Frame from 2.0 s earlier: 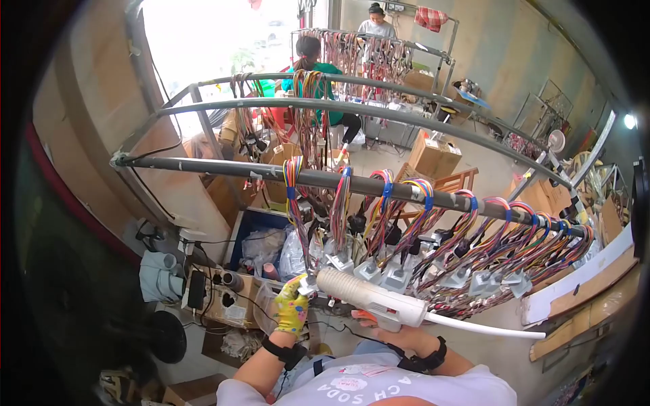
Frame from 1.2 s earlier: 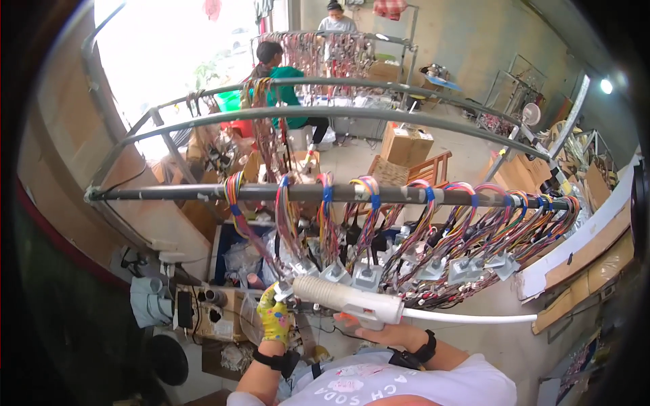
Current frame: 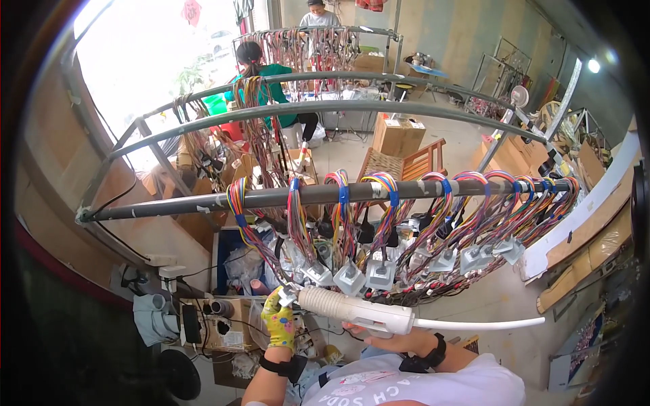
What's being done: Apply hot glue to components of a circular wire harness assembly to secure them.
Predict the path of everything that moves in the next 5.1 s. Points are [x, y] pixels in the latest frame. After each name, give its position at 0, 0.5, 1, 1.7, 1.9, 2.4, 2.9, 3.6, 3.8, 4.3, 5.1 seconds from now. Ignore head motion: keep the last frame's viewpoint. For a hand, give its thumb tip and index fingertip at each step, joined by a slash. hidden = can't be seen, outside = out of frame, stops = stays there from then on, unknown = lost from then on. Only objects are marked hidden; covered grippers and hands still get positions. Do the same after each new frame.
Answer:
white hot glue gun: [357, 313] [355, 313] [354, 314] [349, 315] [347, 316] [353, 317] [368, 318] [357, 330] [357, 328] [374, 266] [364, 258]
wire harness with gray plastic plate: [288, 295] [287, 297] [285, 295] [285, 297] [284, 299] [289, 295] [292, 294] [294, 301] [294, 299] [292, 287] [291, 266]
left hand: [289, 298]/[284, 288] [289, 299]/[285, 289] [287, 301]/[282, 289] [287, 300]/[282, 290] [287, 301]/[282, 290] [288, 302]/[285, 291] [287, 300]/[283, 289] [289, 309]/[282, 299] [288, 307]/[282, 297] [292, 296]/[286, 286] [296, 278]/[286, 273]
right hand: [370, 342]/[355, 322] [367, 344]/[349, 322] [364, 348]/[348, 327] [363, 345]/[342, 326] [359, 349]/[342, 325] [359, 352]/[343, 327] [373, 350]/[366, 331] [361, 354]/[353, 335] [361, 352]/[353, 332] [387, 310]/[390, 297] [385, 296]/[377, 264]

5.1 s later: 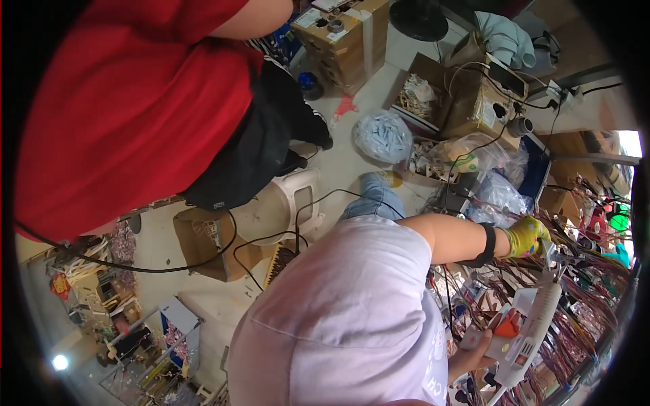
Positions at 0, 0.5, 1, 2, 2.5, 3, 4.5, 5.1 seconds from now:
white hot glue gun: [530, 337] [525, 304] [510, 297] [510, 298] [515, 297] [489, 306] [500, 289] [490, 286]
wire harness with gray plastic plate: [548, 252] [544, 241] [538, 230] [537, 228] [535, 228] [547, 234] stops
left hand: [537, 246]/[547, 242] [542, 234]/[544, 235] [533, 224]/[541, 223] [536, 222]/[545, 221] [535, 222]/[544, 220] [548, 225]/[555, 225] [540, 221]/[551, 222] [541, 223]/[551, 222]
right hand: [491, 331]/[509, 335] [500, 328]/[504, 304] [475, 302]/[495, 292] [485, 298]/[504, 290] [492, 299]/[505, 285] [471, 304]/[481, 297] [482, 282]/[501, 275] [476, 277]/[488, 272]

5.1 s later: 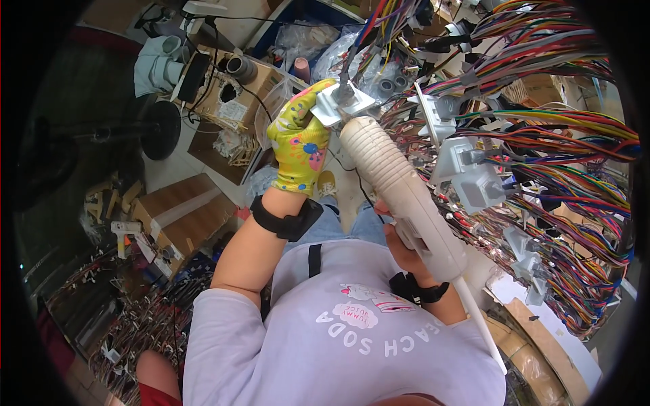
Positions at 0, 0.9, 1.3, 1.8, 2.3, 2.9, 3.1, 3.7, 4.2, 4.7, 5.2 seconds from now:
white hot glue gun: [408, 199] [419, 192] [412, 197] [414, 197] [419, 195] [423, 189] [425, 188] [430, 187] [424, 195] [434, 195] [429, 199]
right hand: [388, 224]/[387, 204] [393, 221]/[394, 207] [390, 224]/[392, 213] [393, 223]/[395, 210] [399, 224]/[402, 208] [403, 221]/[406, 205] [402, 221]/[405, 206] [402, 222]/[404, 214] [401, 230]/[403, 208] [406, 234]/[412, 195] [401, 240]/[403, 202]

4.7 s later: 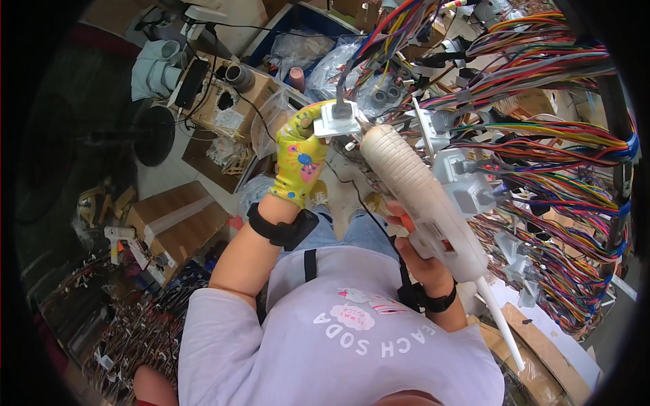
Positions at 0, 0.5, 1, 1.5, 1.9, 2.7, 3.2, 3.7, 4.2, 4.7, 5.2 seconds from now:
left hand: [331, 124]/[334, 103] [332, 127]/[333, 107] [337, 130]/[341, 113] [326, 123]/[336, 109] [328, 126]/[334, 109] [326, 124]/[336, 112] [324, 124]/[335, 113] [326, 126]/[337, 112] [328, 124]/[361, 118] [342, 133]/[372, 129] [340, 130]/[368, 132]
right hand: [401, 241]/[408, 203] [397, 246]/[399, 210] [394, 242]/[392, 216] [394, 241]/[390, 217] [396, 240]/[394, 212] [396, 241]/[392, 219] [396, 243]/[392, 221] [396, 241]/[394, 218] [400, 242]/[401, 214] stops

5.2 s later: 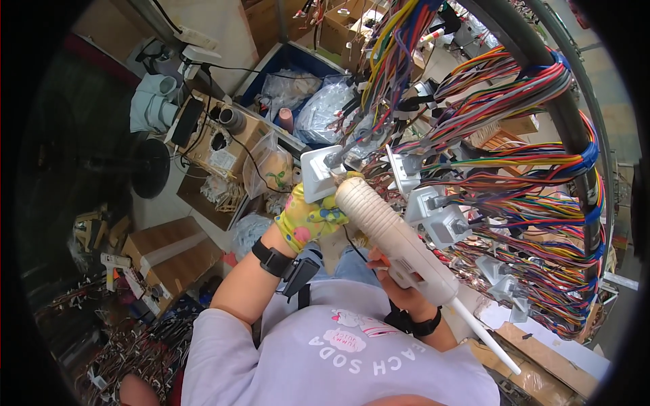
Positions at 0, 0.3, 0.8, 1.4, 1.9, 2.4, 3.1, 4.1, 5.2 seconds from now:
white hot glue gun: [400, 242] [400, 241] [403, 240] [402, 242] [402, 242] [406, 243] [413, 244] [411, 239] [404, 237]
wire harness with gray plastic plate: [323, 172] [323, 171] [324, 171] [324, 174] [326, 173] [327, 172] [328, 173] [331, 160] [337, 166]
left hand: [324, 174]/[350, 174] [323, 174]/[349, 175] [323, 173]/[349, 177] [323, 172]/[348, 178] [324, 173]/[347, 178] [325, 176]/[341, 184] [326, 174]/[349, 176] [312, 174]/[323, 152] [320, 183]/[330, 157]
right hand: [382, 272]/[381, 248] [381, 272]/[380, 247] [384, 271]/[383, 248] [381, 273]/[380, 253] [380, 273]/[380, 257] [384, 277]/[384, 249] [388, 279]/[392, 248] [388, 277]/[394, 238] [381, 274]/[384, 242]

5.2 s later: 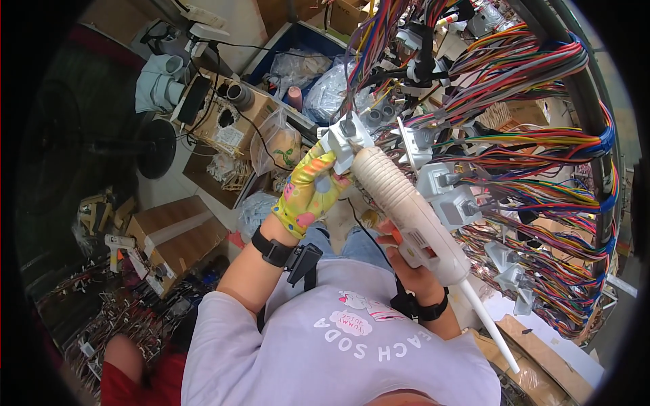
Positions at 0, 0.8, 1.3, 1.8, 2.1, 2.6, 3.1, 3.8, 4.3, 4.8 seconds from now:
white hot glue gun: [414, 216] [421, 211] [416, 216] [448, 203] [452, 182] [461, 217] [461, 268] [464, 249] [455, 245] [449, 246]
wire harness with gray plastic plate: [347, 140] [347, 140] [349, 140] [353, 144] [350, 132] [352, 124] stops
wire harness with gray plastic plate: [415, 143] [415, 143] [415, 143] hidden hidden hidden [415, 145] [409, 192] [430, 196] [428, 190]
left hand: [329, 156]/[340, 131] [331, 154]/[340, 133] [330, 158]/[340, 131] [330, 160]/[346, 129] [345, 159]/[346, 136] [325, 170]/[333, 164] [411, 188]/[403, 146] [395, 198]/[380, 172] [415, 211]/[404, 185] [410, 212]/[400, 182]
right hand: [389, 253]/[394, 219] [392, 249]/[397, 219] [390, 253]/[394, 223] [441, 241]/[422, 213] [416, 236]/[439, 201] [418, 262]/[428, 235] [432, 291]/[449, 270] [450, 281]/[463, 252] [439, 276]/[448, 252] [434, 278]/[441, 245]

